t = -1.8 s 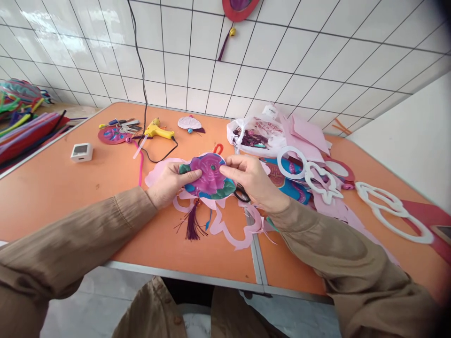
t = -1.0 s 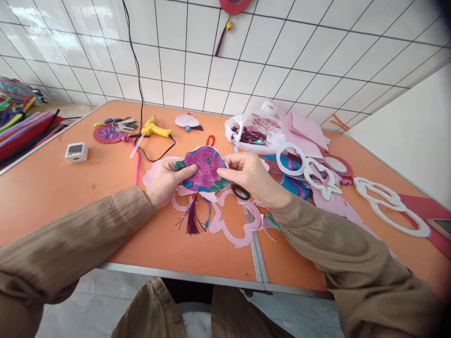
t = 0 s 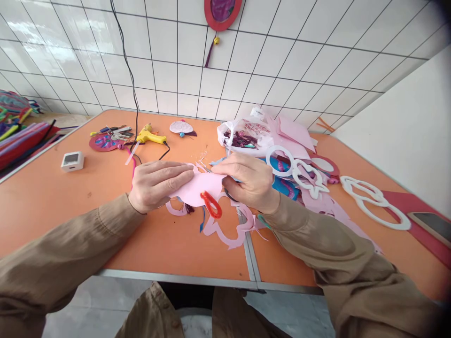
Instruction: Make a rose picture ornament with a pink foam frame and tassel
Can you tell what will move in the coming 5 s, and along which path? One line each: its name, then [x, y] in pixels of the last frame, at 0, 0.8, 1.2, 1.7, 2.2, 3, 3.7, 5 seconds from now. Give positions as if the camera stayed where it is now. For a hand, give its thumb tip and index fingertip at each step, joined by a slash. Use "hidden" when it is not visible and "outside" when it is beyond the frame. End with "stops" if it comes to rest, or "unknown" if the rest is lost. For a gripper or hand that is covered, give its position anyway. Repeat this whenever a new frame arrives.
pink foam backing with red loop and tassel: [197, 188] [192, 163] [195, 182] [195, 181] [194, 183] [196, 184] [196, 192] [198, 187]
black-handled scissors: [228, 191] [228, 191] [229, 185] [236, 164] [242, 160] [239, 169] [236, 170] [231, 171]
left hand: [190, 185]/[193, 178] [196, 181]/[185, 182] [197, 174]/[190, 174] [196, 174]/[191, 174] [196, 172]/[190, 175] [198, 178]/[190, 179] [200, 183]/[193, 183] [202, 184]/[194, 178]
right hand: [216, 169]/[207, 177] [233, 177]/[236, 184] [231, 190]/[230, 187] [233, 175]/[228, 156] [233, 174]/[237, 163] [230, 186]/[230, 170] [230, 185]/[232, 173] [226, 187]/[226, 177]

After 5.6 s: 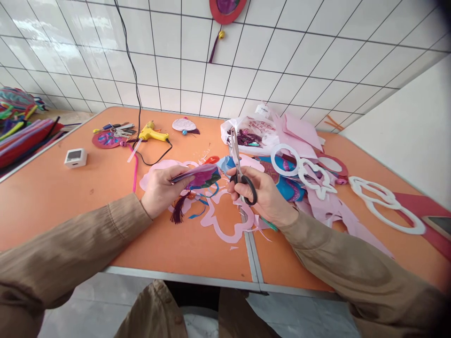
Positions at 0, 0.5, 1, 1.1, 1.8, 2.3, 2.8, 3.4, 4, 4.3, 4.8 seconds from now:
rose picture fabric cutout: [199, 176] [202, 181] [199, 178] [199, 177] [196, 172] [196, 179] [207, 193] [202, 187] [195, 179] stops
pink foam backing with red loop and tassel: [198, 180] [202, 195] [196, 203] [197, 204] [202, 214] stops
black-handled scissors: [238, 171] [245, 168] [239, 169] [237, 170] [244, 170] [237, 180] [236, 177] [240, 173] [234, 192] stops
left hand: [194, 178]/[193, 179] [204, 180]/[197, 179] [196, 178]/[194, 181] [196, 176]/[193, 185] [196, 169]/[192, 174] [197, 176]/[196, 176] [208, 194]/[206, 192] [206, 184]/[200, 185] [199, 176]/[188, 173] [202, 179]/[192, 176] [203, 179]/[194, 175]
right hand: [228, 186]/[226, 176] [231, 183]/[235, 170] [227, 184]/[230, 173] [226, 185]/[228, 174] [246, 185]/[236, 179] [249, 194]/[229, 191] [224, 197]/[224, 182] [230, 188]/[228, 179] [238, 207]/[222, 202] [236, 208]/[223, 204] [232, 211]/[225, 205]

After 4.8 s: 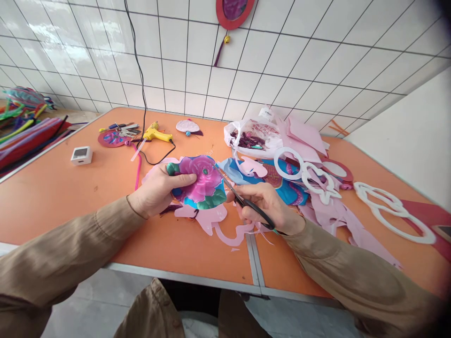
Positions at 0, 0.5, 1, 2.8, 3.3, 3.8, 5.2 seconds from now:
rose picture fabric cutout: [199, 181] [199, 181] [201, 181] [203, 181] [193, 176] [193, 183] [194, 193]
black-handled scissors: [235, 192] [234, 192] [234, 191] [232, 190] [245, 168] [240, 182] [242, 181]
left hand: [206, 178]/[197, 174] [206, 177]/[200, 175] [208, 180]/[200, 178] [209, 182]/[204, 184] [203, 180]/[198, 175] [203, 181]/[197, 179] [193, 190]/[182, 195]
right hand: [234, 212]/[227, 206] [234, 213]/[228, 207] [234, 211]/[229, 205] [227, 208]/[224, 203] [232, 182]/[239, 171] [244, 187]/[243, 187] [250, 187]/[247, 185]

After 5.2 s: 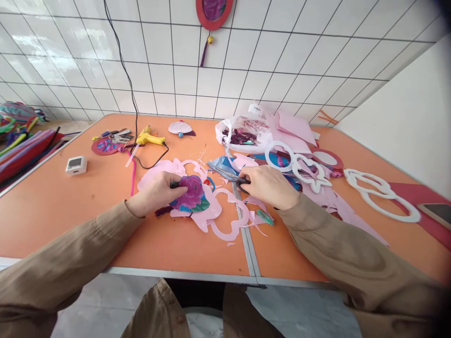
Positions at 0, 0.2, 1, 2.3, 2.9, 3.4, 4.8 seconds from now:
rose picture fabric cutout: [190, 193] [189, 195] [190, 195] [237, 139] [226, 142] [226, 144] [230, 144]
pink foam backing with red loop and tassel: [201, 208] [201, 208] hidden [242, 135] [229, 131] [229, 136] [234, 132]
left hand: [188, 191]/[178, 197] [186, 191]/[175, 196] [191, 189]/[174, 192] [232, 119]/[222, 132] [224, 136]/[213, 144] [229, 130]/[213, 134] unknown

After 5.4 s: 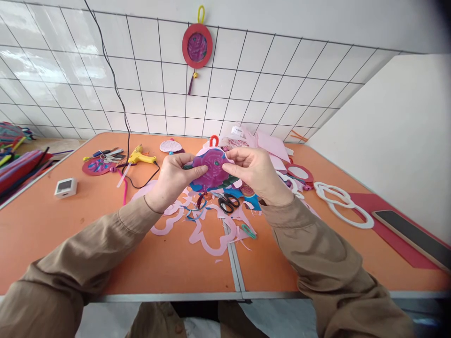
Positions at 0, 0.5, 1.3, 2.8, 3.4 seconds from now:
left hand: [213, 169]/[204, 170] [215, 169]/[206, 170] [215, 165]/[204, 171] [207, 155]/[192, 165] [214, 166]/[200, 174]
right hand: [217, 166]/[220, 162] [225, 152]/[226, 166] [220, 165]/[224, 168] [215, 165]/[227, 178] [213, 168]/[220, 170]

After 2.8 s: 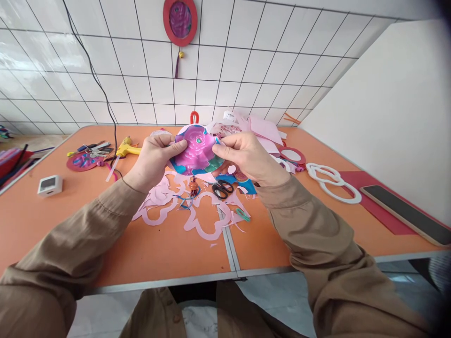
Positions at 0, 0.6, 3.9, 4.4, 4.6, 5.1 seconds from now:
rose picture fabric cutout: [197, 151] [200, 159] [198, 172] [194, 159] [190, 154] [187, 151]
pink foam backing with red loop and tassel: [196, 150] [201, 157] [197, 168] [192, 158] [188, 153] [183, 151]
left hand: [195, 140]/[181, 152] [202, 151]/[189, 161] [198, 166]/[189, 169] unknown
right hand: [202, 148]/[217, 162] [201, 151]/[210, 155] [196, 154]/[225, 163] [201, 156]/[219, 156] [199, 158]/[211, 157] [211, 143]/[217, 154]

